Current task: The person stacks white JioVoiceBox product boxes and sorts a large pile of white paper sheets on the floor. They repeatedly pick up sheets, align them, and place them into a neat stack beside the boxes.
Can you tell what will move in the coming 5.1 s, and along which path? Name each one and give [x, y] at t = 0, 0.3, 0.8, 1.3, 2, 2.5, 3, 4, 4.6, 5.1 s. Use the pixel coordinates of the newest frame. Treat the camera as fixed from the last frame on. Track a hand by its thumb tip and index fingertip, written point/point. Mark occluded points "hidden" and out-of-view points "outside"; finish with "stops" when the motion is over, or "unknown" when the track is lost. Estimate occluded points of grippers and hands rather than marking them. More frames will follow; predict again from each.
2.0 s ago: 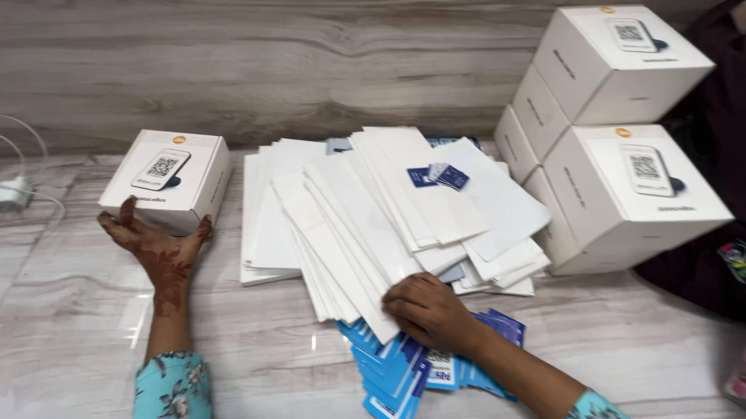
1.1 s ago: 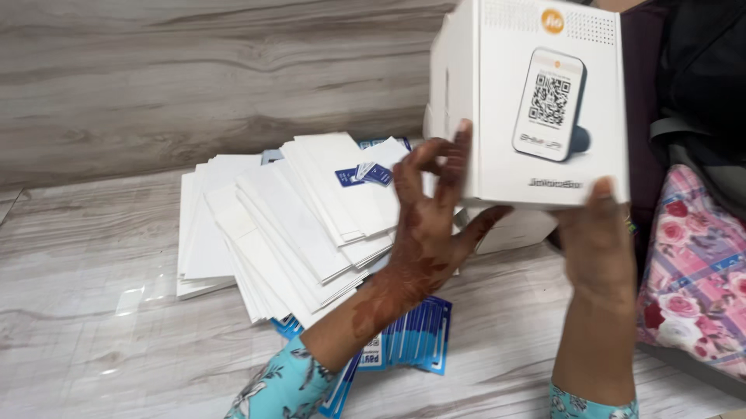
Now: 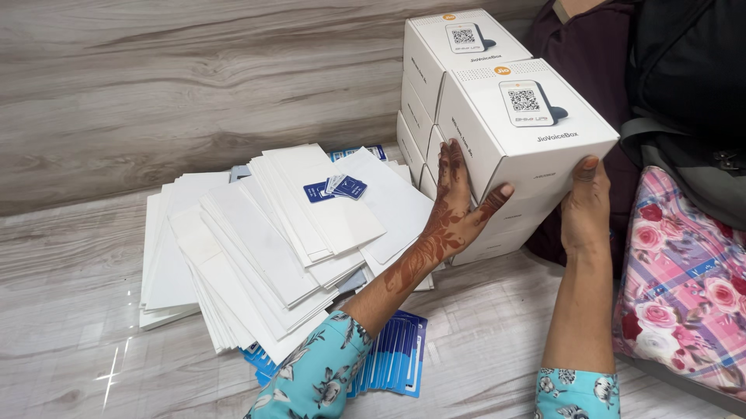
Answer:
white JioVoiceBox box: [527, 132] [524, 131] [519, 128] [558, 165] [169, 150] outside outside outside stops
white JioVoiceBox box: [508, 209] [508, 209] [500, 205] [527, 248] [185, 288] [29, 286] [41, 243] outside stops
white JioVoiceBox box: [492, 242] [492, 242] [486, 242] [506, 284] [211, 312] [78, 314] [89, 277] [54, 276] stops
bundle of glossy white sheets: [173, 247] [173, 247] [173, 247] [173, 247] [173, 247] [173, 247] [173, 247] [173, 247] [156, 225] [164, 243]
bundle of white envelopes: [394, 212] [394, 212] [394, 212] [394, 212] [394, 212] [394, 212] [394, 212] [394, 212] [388, 222] [410, 242]
fanned pile of white sheets: [270, 247] [270, 247] [270, 247] [270, 247] [270, 247] [270, 247] [270, 247] [270, 247] [270, 247] [255, 267]
small dark blue cards: [335, 189] [335, 189] [335, 189] [335, 189] [335, 189] [335, 189] [335, 189] [335, 189] [335, 189] [355, 202]
left hand: [512, 191]/[451, 143] [463, 170]/[439, 149] [453, 172]/[424, 176] [470, 200]/[448, 193] [92, 242]/[139, 211] outside/[18, 249] outside/[41, 219] [217, 246]/[179, 222] [214, 241]/[147, 256] [247, 283]/[182, 282]
right hand: [593, 163]/[568, 141] [628, 173]/[542, 153] [581, 170]/[520, 168] [625, 227]/[561, 197] [286, 224]/[259, 204] [53, 268]/[111, 219] [72, 226]/[123, 187] [349, 227]/[347, 215] [382, 226]/[414, 199] [425, 260]/[445, 253]

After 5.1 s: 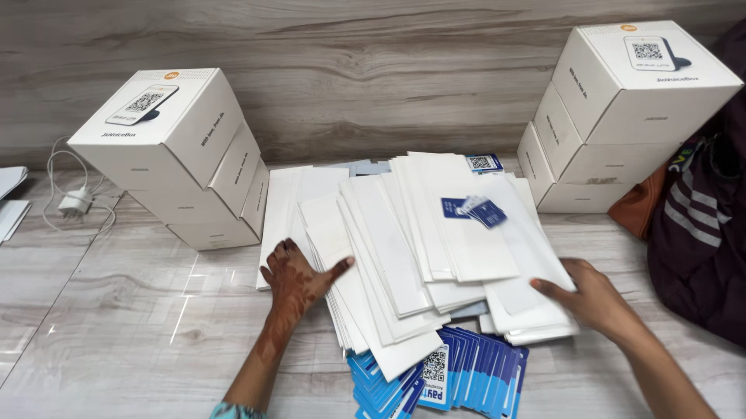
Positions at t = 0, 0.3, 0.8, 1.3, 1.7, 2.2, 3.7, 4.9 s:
white JioVoiceBox box: [159, 128] [159, 128] [159, 128] [159, 128] [159, 128] [159, 128] [159, 128] [217, 110]
white JioVoiceBox box: [195, 192] [195, 192] [195, 192] [195, 192] [195, 192] [195, 192] [195, 192] [242, 172]
white JioVoiceBox box: [218, 228] [218, 228] [218, 228] [218, 228] [218, 228] [218, 228] [218, 228] [259, 208]
bundle of glossy white sheets: [289, 215] [291, 227] [297, 222] [289, 222] [286, 310] [236, 295] [493, 242] [492, 238]
bundle of white envelopes: [527, 262] [584, 316] [597, 300] stops
fanned pile of white sheets: [394, 256] [399, 275] stops
small dark blue cards: [473, 209] [498, 242] [551, 229] stops
left hand: [353, 267]/[294, 253] [286, 249]/[245, 243] [307, 239]/[285, 245] [300, 242]/[268, 232] [285, 317]/[239, 295] [215, 334]/[185, 304] [371, 210]/[344, 213] [295, 211]/[207, 196]
right hand: [534, 284]/[553, 281] [609, 339]/[626, 327] [526, 299]/[547, 259] [520, 289]/[531, 267] [516, 290]/[522, 267] [511, 292]/[514, 271] [517, 267]/[534, 251] [520, 260]/[532, 246]

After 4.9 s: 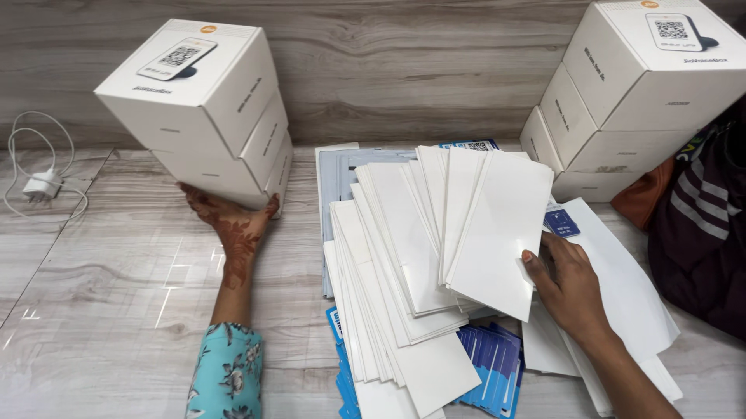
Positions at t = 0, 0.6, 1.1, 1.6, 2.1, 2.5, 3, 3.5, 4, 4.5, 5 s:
white JioVoiceBox box: [190, 87] [186, 74] [172, 77] [170, 76] [161, 79] [169, 79] stops
white JioVoiceBox box: [221, 159] [218, 144] [206, 147] [204, 146] [198, 151] [207, 143] stops
white JioVoiceBox box: [242, 198] [238, 181] [232, 186] [231, 186] [226, 190] [233, 178] stops
white JioVoiceBox box: [656, 64] [656, 64] [656, 64] [656, 64] [656, 64] [656, 64] [656, 64] [646, 55] [649, 58] [447, 79] [157, 251]
white JioVoiceBox box: [610, 137] [610, 137] [610, 137] [610, 137] [610, 137] [610, 137] [610, 137] [602, 140] [607, 147] [431, 190] [186, 323]
left hand: [283, 200]/[184, 185] [280, 183]/[183, 175] [261, 176]/[153, 164] [265, 173]/[157, 160] [266, 181]/[159, 164] [321, 176]/[237, 170] [567, 195]/[534, 156] [585, 63]/[557, 70] [579, 67]/[557, 73] [337, 134]/[364, 108] [81, 286]/[135, 257]
right hand: [525, 255]/[537, 239] [524, 256]/[536, 240] [526, 254]/[539, 239] [525, 253]/[537, 237] [527, 253]/[538, 239] [531, 246]/[539, 234] [634, 167]/[700, 140] outside/[716, 65] [742, 105]/[699, 70] [450, 213]/[510, 138] [184, 367]/[232, 259]

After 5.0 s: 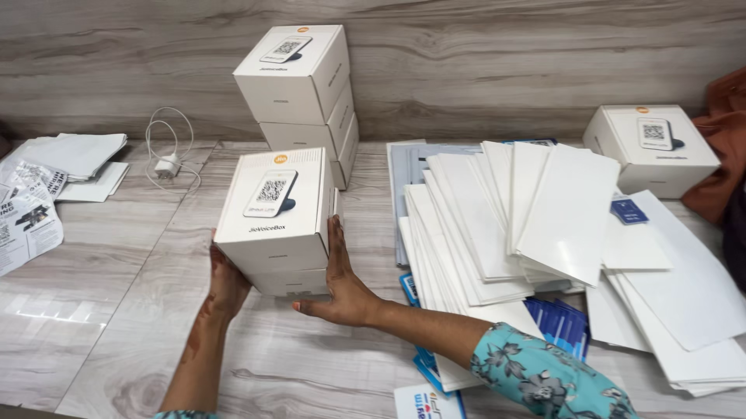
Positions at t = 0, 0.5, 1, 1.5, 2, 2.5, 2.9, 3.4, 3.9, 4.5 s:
white JioVoiceBox box: [276, 207] [282, 184] [281, 179] [276, 175] [276, 175] stops
white JioVoiceBox box: [289, 274] [292, 247] [291, 241] [287, 237] [290, 238] [293, 236] stops
left hand: [211, 234]/[244, 220] [221, 206]/[254, 198] [222, 198]/[250, 189] [215, 194]/[246, 187] [219, 183]/[250, 178] [227, 184]/[253, 177] [225, 183]/[253, 176] [215, 172]/[248, 169] [260, 82]/[260, 102] [265, 85]/[265, 108]
right hand: [292, 306]/[334, 219] [285, 273]/[331, 203] [283, 259]/[330, 193] [279, 264]/[323, 194] [314, 205]/[336, 182] [316, 201]/[336, 181] [313, 204]/[337, 182] [313, 186]/[342, 151] [319, 105]/[345, 81] [323, 117]/[346, 93]

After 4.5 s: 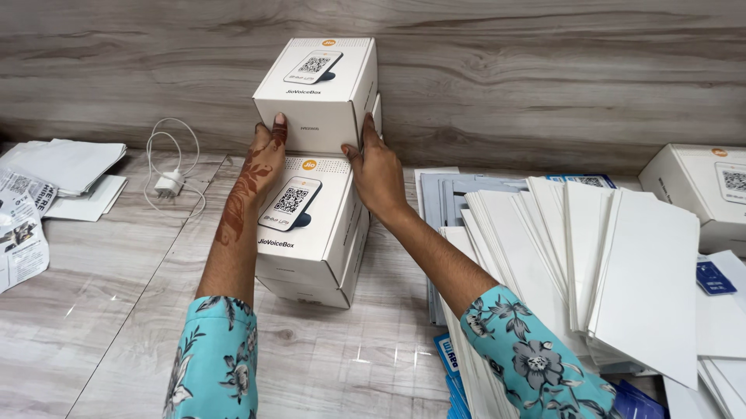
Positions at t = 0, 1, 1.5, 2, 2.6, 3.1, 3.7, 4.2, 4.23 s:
white JioVoiceBox box: [316, 93] [315, 93] [335, 88] stops
white JioVoiceBox box: [709, 192] [709, 192] [709, 192] [709, 192] [729, 192] outside [684, 186] [300, 188] [288, 185]
left hand: [280, 110]/[278, 132] [280, 115]/[270, 120] [430, 172]/[404, 134] [663, 277]/[646, 238] [674, 310]/[634, 239] [669, 301]/[635, 233] [615, 310]/[494, 176] [166, 232]/[210, 169] [151, 227]/[203, 166]
right hand: [345, 147]/[371, 119] [363, 196]/[364, 157] [533, 293]/[527, 257] [717, 233]/outside [677, 219]/outside [671, 203]/outside [613, 352]/outside [311, 305]/[402, 189] [300, 301]/[390, 189]

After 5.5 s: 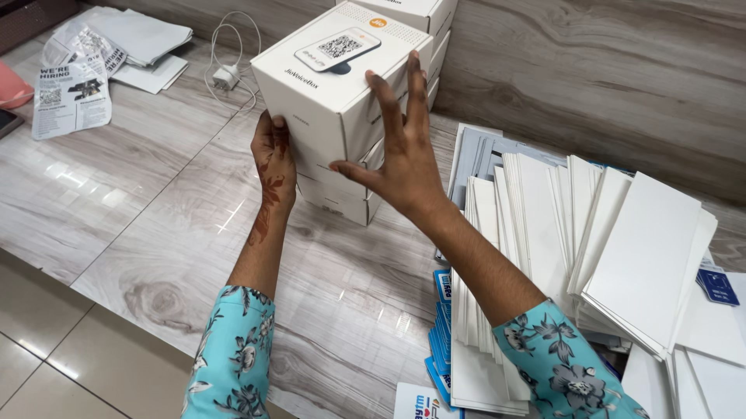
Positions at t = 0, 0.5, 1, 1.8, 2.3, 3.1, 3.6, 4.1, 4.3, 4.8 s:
white JioVoiceBox box: [332, 169] [332, 169] [332, 169] [332, 169] [332, 169] [332, 169] [332, 169] [332, 169] [342, 153] [348, 148]
white JioVoiceBox box: [340, 81] [348, 89] [353, 103] [354, 98] [347, 104] [343, 99] [343, 96] [347, 90] [351, 91] [343, 88]
left hand: [277, 117]/[293, 114] [284, 111]/[295, 105] [293, 104]/[303, 94] [294, 107]/[297, 94] [275, 110]/[287, 98] [271, 107]/[281, 90] [279, 111]/[283, 95] [274, 110]/[296, 103] [281, 109]/[301, 106] [282, 132]/[282, 115]
right hand: [329, 172]/[374, 76] [348, 160]/[383, 72] [369, 161]/[389, 75] [362, 157]/[394, 84] [355, 151]/[395, 72] [351, 152]/[406, 74] [357, 149]/[408, 70] [350, 161]/[409, 99] [354, 151]/[403, 105] [345, 172]/[409, 127]

